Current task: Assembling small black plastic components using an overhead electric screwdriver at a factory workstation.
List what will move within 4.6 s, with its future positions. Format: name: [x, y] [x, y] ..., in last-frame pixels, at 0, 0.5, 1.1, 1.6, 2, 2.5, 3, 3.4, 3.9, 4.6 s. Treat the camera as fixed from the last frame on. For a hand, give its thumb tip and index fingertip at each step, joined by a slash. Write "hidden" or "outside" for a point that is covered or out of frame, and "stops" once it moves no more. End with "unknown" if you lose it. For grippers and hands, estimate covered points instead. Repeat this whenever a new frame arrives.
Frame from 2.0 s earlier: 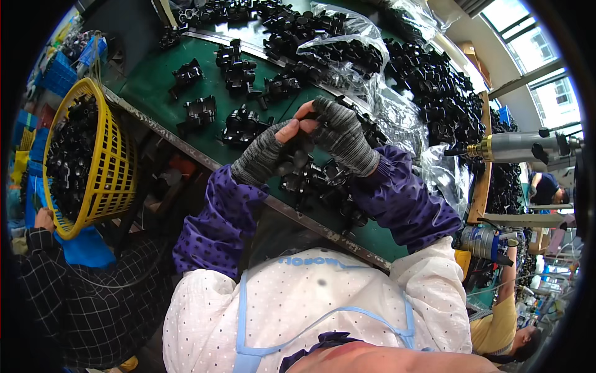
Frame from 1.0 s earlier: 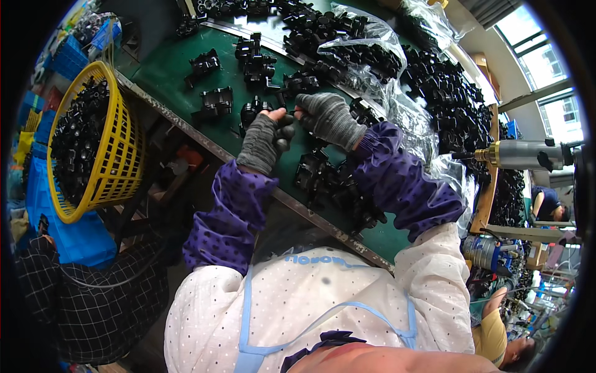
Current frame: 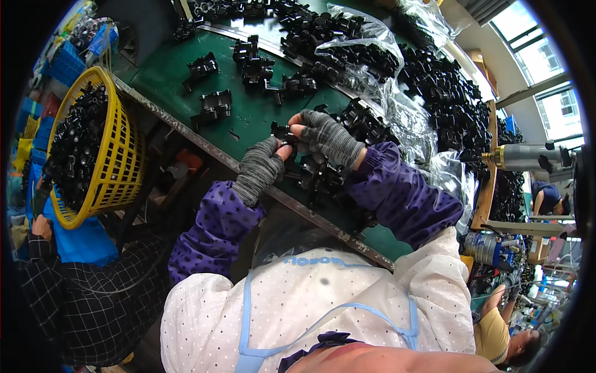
black plastic clamp bracket: [299, 86] [299, 86] [299, 86] [299, 86] [299, 86] [303, 89] [299, 95] [303, 98] [304, 97] [306, 95]
left hand: [289, 147]/[284, 151] [290, 154]/[280, 156] [276, 99]/[305, 119] [305, 118]/[313, 135] [318, 138]/[311, 143] [296, 105]/[285, 92] [304, 109]/[290, 102] [307, 114]/[295, 106] [278, 66]/[298, 80] [328, 115]/[327, 117]
right hand: [292, 130]/[292, 130] [304, 147]/[315, 138] [297, 172]/[285, 148] [315, 127]/[315, 120] [321, 136]/[319, 127] [314, 97]/[320, 94] [298, 86]/[300, 86] [317, 110]/[316, 100] [285, 121]/[287, 100] [334, 123]/[332, 108]

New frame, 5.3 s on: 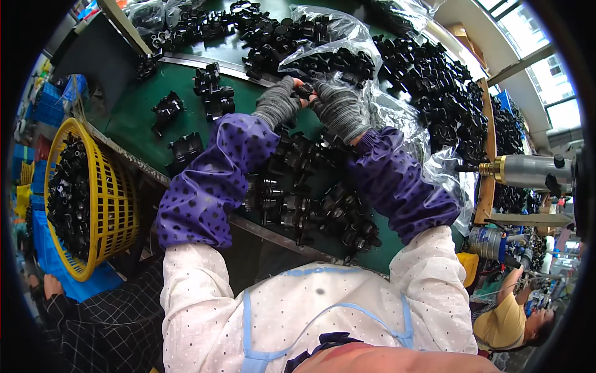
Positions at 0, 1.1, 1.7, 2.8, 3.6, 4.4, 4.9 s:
black plastic clamp bracket: [207, 79] [207, 79] [207, 79] [207, 79] [220, 99] [213, 105] [229, 97]
left hand: [305, 104]/[298, 85] [303, 117]/[306, 96] [308, 175]/[312, 157] [275, 133]/[279, 121] [216, 103]/[216, 97] [248, 158]/[244, 155] [233, 100]/[229, 111]
right hand: [311, 100]/[316, 93] [364, 98]/[368, 93] [400, 189]/[400, 177] [341, 79]/[339, 68] [276, 95]/[273, 85] [249, 164]/[247, 151] [245, 97]/[250, 93]

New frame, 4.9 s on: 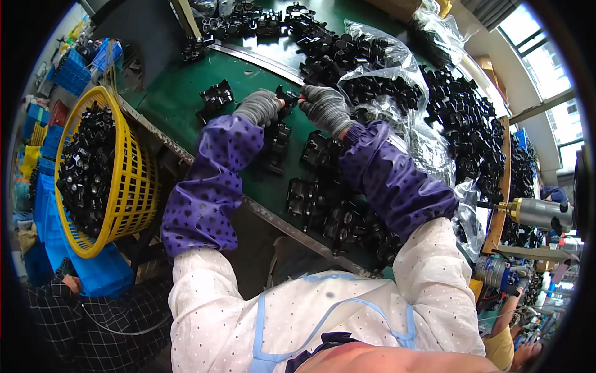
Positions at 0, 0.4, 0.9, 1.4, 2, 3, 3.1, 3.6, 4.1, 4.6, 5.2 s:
black plastic clamp bracket: [288, 99] [290, 101] [295, 102] [299, 113] [319, 115] [323, 118] stops
black plastic clamp bracket: [276, 141] [276, 141] [276, 141] [287, 142] [285, 149] [285, 149] [285, 149] [285, 149] [285, 149] [285, 143] [284, 140]
left hand: [285, 102]/[278, 112] [288, 106]/[281, 114] [287, 109]/[281, 110] [284, 159]/[277, 154] [259, 120]/[275, 131] [303, 160]/[299, 165] [313, 166]/[307, 170] [316, 188]/[311, 189] [307, 193]/[304, 186] [281, 151]/[274, 146] [287, 149]/[278, 147]
right hand: [300, 102]/[305, 99] [291, 95]/[296, 96] [302, 111]/[304, 109] [313, 120]/[305, 106] [326, 120]/[317, 97] [311, 169]/[312, 154] [311, 175]/[308, 159] [295, 201]/[314, 186] [316, 188]/[311, 184] [308, 151]/[310, 147] [289, 135]/[292, 131]

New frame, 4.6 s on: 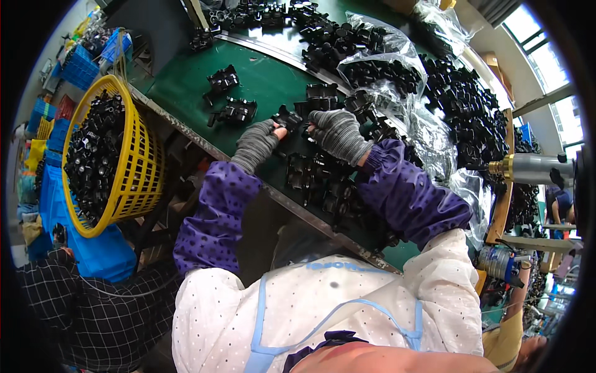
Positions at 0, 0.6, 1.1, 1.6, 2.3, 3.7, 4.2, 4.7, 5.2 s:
black plastic clamp bracket: [237, 112] [237, 112] [237, 112] [237, 112] [237, 112] [252, 117] hidden hidden hidden
left hand: [284, 129]/[277, 125] [289, 127]/[282, 126] [289, 132]/[282, 125] [293, 146]/[296, 139] [283, 159]/[284, 152] [260, 130]/[247, 109] [218, 112]/[251, 107] [242, 142]/[246, 131] [277, 129]/[278, 119]
right hand: [310, 128]/[312, 125] [292, 112]/[295, 110] [300, 124]/[311, 122] [289, 146]/[293, 132] [291, 148]/[289, 138] [260, 127]/[267, 120] [248, 147]/[242, 128] [265, 147]/[259, 140] [283, 135]/[285, 127]

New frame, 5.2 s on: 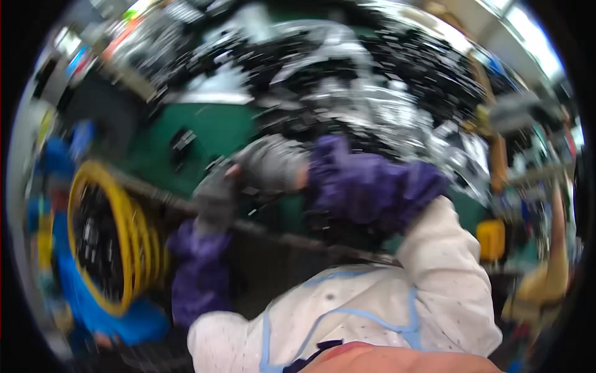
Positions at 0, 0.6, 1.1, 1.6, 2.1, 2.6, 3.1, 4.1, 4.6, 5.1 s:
black plastic clamp bracket: [182, 144] [206, 126] [268, 133] [347, 191] [387, 192] [419, 216] [381, 236] [387, 213] [388, 211] [392, 212]
left hand: [238, 176]/[236, 166] [209, 141]/[201, 124] [276, 148]/[263, 126] [344, 195]/[336, 174] [382, 205]/[377, 180] [374, 233]/[381, 223] [359, 226]/[364, 212] [389, 224]/[393, 194] [387, 218]/[395, 189] [394, 217]/[400, 188]
right hand: [245, 179]/[246, 171] [252, 140]/[254, 136] [288, 137]/[285, 129] [361, 182]/[352, 175] [398, 209]/[383, 177] [418, 219]/[414, 199] [393, 181]/[386, 159] [415, 197]/[413, 191] [411, 212]/[407, 204] [410, 216]/[406, 202]

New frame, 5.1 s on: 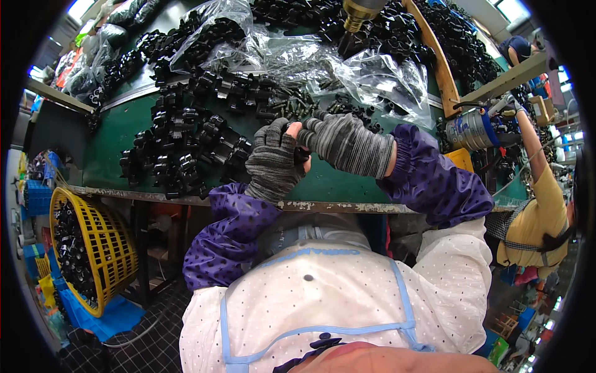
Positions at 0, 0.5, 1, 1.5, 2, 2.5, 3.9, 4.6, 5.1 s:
silver electric screwdriver: [363, 6] [363, 6] [345, 37] [346, 39] [368, 14] stops
black plastic clamp bracket: [301, 154] [294, 147] [300, 135] [307, 134] [300, 159] [299, 162] [307, 160] [302, 165] [307, 170]
left hand: [306, 159]/[296, 123] [300, 151]/[289, 117] [304, 140]/[292, 105] [309, 135]/[299, 101] [297, 172]/[302, 144] [298, 170]/[302, 147] [295, 172]/[314, 140] [290, 159]/[300, 143] [289, 161]/[311, 143]
right hand: [312, 151]/[303, 136] [307, 63]/[309, 41] [345, 28]/outside [361, 25]/[321, 3] [343, 123]/[336, 109] [320, 140]/[315, 135] [367, 111]/[372, 100] [339, 121]/[331, 113] [308, 140]/[301, 127]

